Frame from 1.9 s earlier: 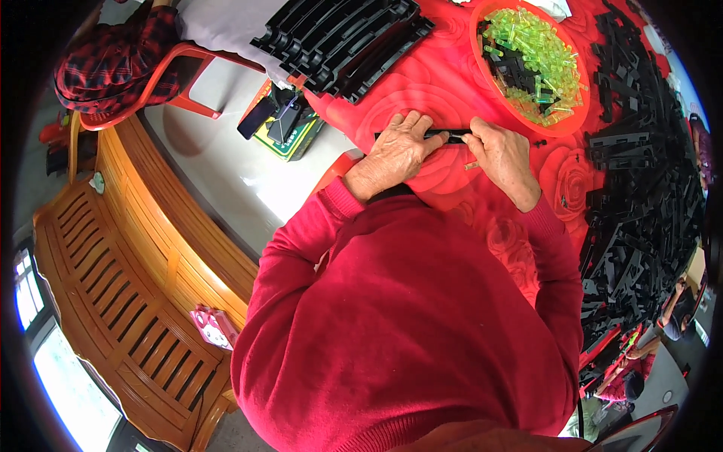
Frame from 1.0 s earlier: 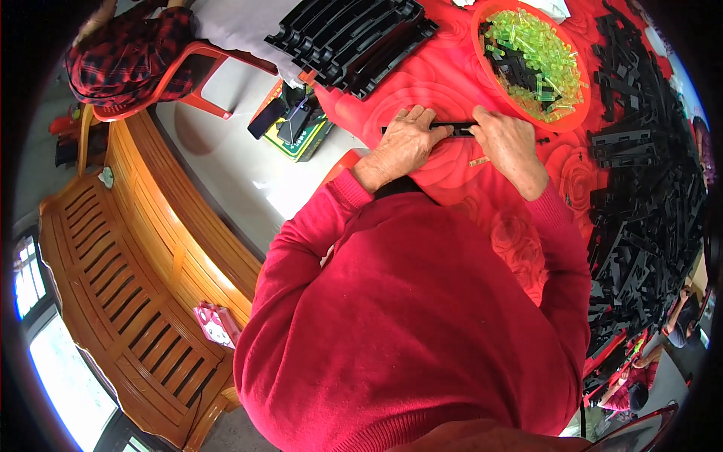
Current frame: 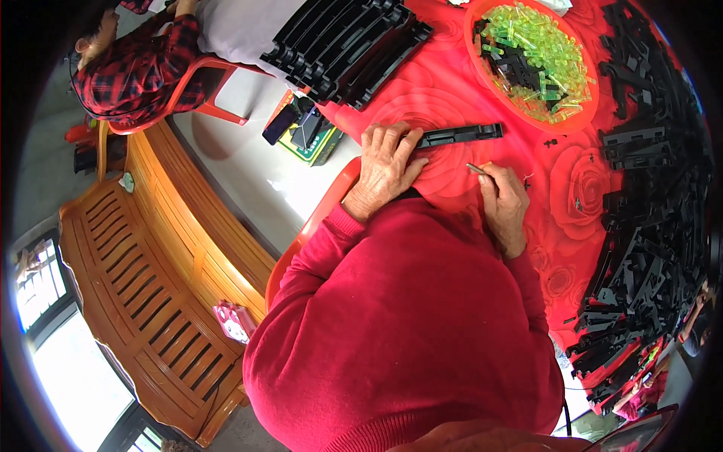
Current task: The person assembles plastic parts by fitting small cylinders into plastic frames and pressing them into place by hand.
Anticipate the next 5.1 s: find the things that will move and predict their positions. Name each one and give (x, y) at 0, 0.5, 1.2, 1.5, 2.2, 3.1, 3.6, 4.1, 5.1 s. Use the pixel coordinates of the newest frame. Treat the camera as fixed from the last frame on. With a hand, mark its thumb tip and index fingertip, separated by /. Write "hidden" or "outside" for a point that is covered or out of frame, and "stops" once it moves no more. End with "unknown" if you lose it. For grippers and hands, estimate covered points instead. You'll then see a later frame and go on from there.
black plastic frame: (438, 138) (445, 136) (452, 139) (453, 139) (435, 138) (304, 24) (308, 20) hidden hidden
thin metal tool: (478, 171) (476, 137) (465, 134) (465, 134) (484, 138) (475, 171) (472, 168) (495, 169) (621, 226)
left hand: (421, 160)/(418, 130) (436, 157)/(441, 137) (431, 151)/(444, 138) (430, 154)/(445, 138) (423, 154)/(429, 142) (296, 17)/(298, 15) (281, 12)/(301, 26) (245, 25)/(247, 23) (467, 174)/(468, 163)
right hand: (484, 175)/(487, 169) (481, 139)/(489, 134) (470, 134)/(484, 128) (471, 134)/(483, 128) (486, 144)/(493, 138) (477, 176)/(481, 169) (474, 172)/(479, 165) (495, 179)/(500, 171) (616, 216)/(624, 232)

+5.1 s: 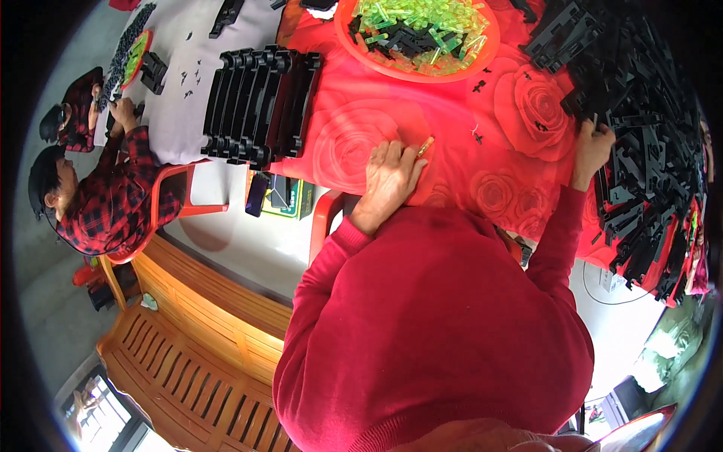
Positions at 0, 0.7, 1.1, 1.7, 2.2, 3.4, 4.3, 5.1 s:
black plastic frame: (587, 102) (436, 136) (396, 149) stops
thin metal tool: (595, 122) (503, 140) (440, 125) (428, 162) (430, 162) (422, 170) (417, 171) (456, 135)
small yellow-green cylinder: (425, 147) (397, 176) (396, 181) (403, 149) (397, 151) (403, 155) (403, 154) hidden
left hand: (421, 161)/(415, 151) (395, 184)/(388, 175) (392, 188)/(385, 177) (395, 159)/(391, 151) (392, 169)/(377, 159) (402, 172)/(386, 152) (398, 173)/(388, 152) (402, 165)/(406, 147)
right hand: (585, 116)/(602, 126) (493, 145)/(490, 122) (445, 131)/(436, 120) (423, 165)/(421, 145) (424, 169)/(417, 148) (422, 176)/(419, 146) (418, 176)/(419, 142) (452, 140)/(451, 131)

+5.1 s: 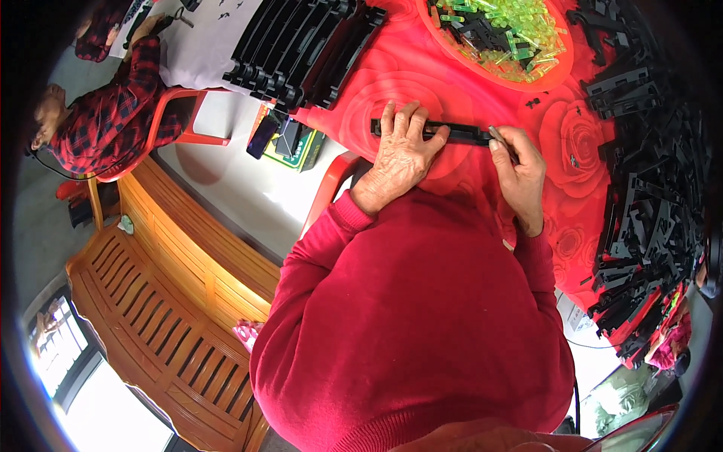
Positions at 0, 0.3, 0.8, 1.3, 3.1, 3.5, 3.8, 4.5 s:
black plastic frame: (438, 132) (437, 130) (435, 137) (439, 139) (417, 128) stops
thin metal tool: (499, 139) (489, 140) (461, 139) (465, 140) (466, 124) (446, 125) (449, 123) (437, 126)
left hand: (433, 148)/(443, 132) (436, 150)/(435, 123) (418, 146)/(415, 120) (423, 149)/(419, 126) (403, 139)/(395, 124) (409, 149)/(409, 131) stops
right hand: (494, 142)/(496, 133) (479, 144)/(485, 128) (471, 139)/(469, 132) (471, 141)/(473, 136) (447, 127)/(454, 123) (433, 125)/(441, 121) (434, 121)/(440, 120) (432, 130)/(435, 120)

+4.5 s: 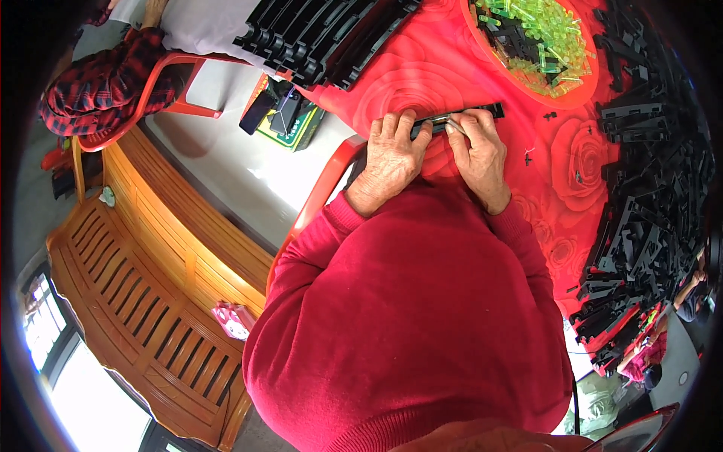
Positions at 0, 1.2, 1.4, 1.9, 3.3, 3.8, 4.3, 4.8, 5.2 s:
thin metal tool: (455, 124) (502, 134) (501, 132) (490, 150) (464, 126) (462, 127) (511, 159) (586, 152) (534, 56)
left hand: (421, 144)/(428, 124) (418, 142)/(412, 118) (424, 143)/(427, 121) (426, 140)/(432, 122) (428, 142)/(433, 129) (427, 140)/(433, 128) (419, 141)/(421, 127) (422, 142)/(414, 125) (422, 133)/(415, 124)
right hand: (450, 127)/(455, 119) (489, 138)/(489, 130) (487, 131)/(484, 123) (484, 145)/(487, 143) (466, 112)/(453, 113) (458, 113)/(450, 114) (526, 147)/(506, 150) (569, 132)/(569, 125) (533, 56)/(536, 50)

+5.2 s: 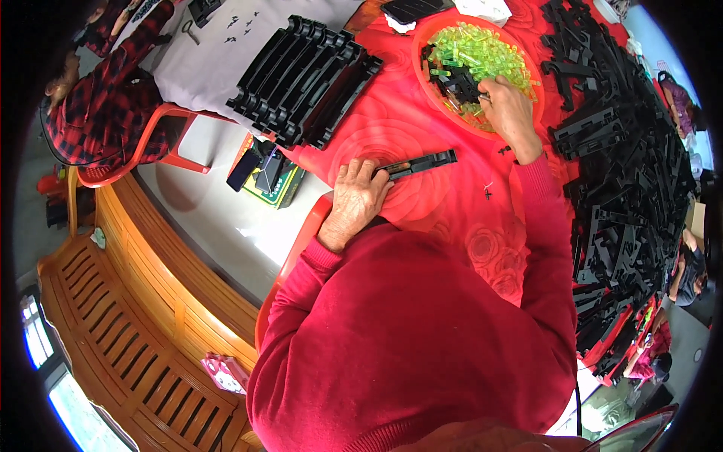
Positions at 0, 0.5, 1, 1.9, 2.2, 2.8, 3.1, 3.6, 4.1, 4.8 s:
thin metal tool: (485, 97) (481, 90) (440, 191) (438, 216) (449, 212) (440, 164) (437, 163) stops
small black plastic cover: hidden hidden hidden (420, 202) (417, 209) (406, 168) stops
left hand: (390, 184)/(383, 176) (390, 186)/(384, 175) (420, 197)/(414, 181) (401, 194)/(404, 202) (401, 200)/(406, 210) (389, 198)/(390, 187) (388, 199)/(381, 179) (393, 200)/(387, 178) (387, 199)/(380, 171) (380, 193)/(390, 170)
right hand: (483, 98)/(485, 91) (481, 93)/(484, 88) (429, 187)/(434, 183) (434, 209)/(432, 199) (429, 212)/(426, 206) (421, 164)/(426, 166) stops

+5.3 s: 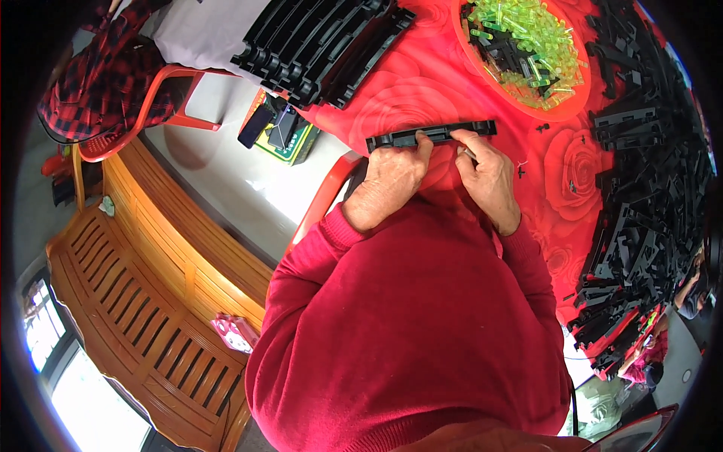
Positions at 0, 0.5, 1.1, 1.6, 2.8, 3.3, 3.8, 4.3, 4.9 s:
black plastic frame: (432, 134) (433, 133) (433, 134) (416, 137) (441, 141) (441, 140) (440, 142) (425, 147) (442, 147)
thin metal tool: (469, 154) (467, 146) (496, 144) (453, 115) (455, 123) (449, 123) (449, 129) (509, 139) (460, 144)
small black plastic cover: (436, 134) (437, 133) (433, 133) (420, 136) (438, 143) (436, 142) (436, 144) (429, 146) (440, 147)
left hand: (415, 157)/(419, 136) (414, 155)/(419, 134) (410, 152)/(409, 137) (398, 139)/(389, 120) (433, 158)/(420, 142) (432, 158)/(420, 146) (431, 159)/(419, 148) (403, 164)/(398, 139) (411, 164)/(424, 148)
right hand: (460, 153)/(456, 135) (464, 146)/(454, 130) (491, 146)/(488, 131) (446, 121)/(456, 108) (443, 139)/(466, 134) (441, 141)/(463, 129) (442, 141)/(463, 130) (503, 146)/(500, 131) (474, 148)/(476, 140)

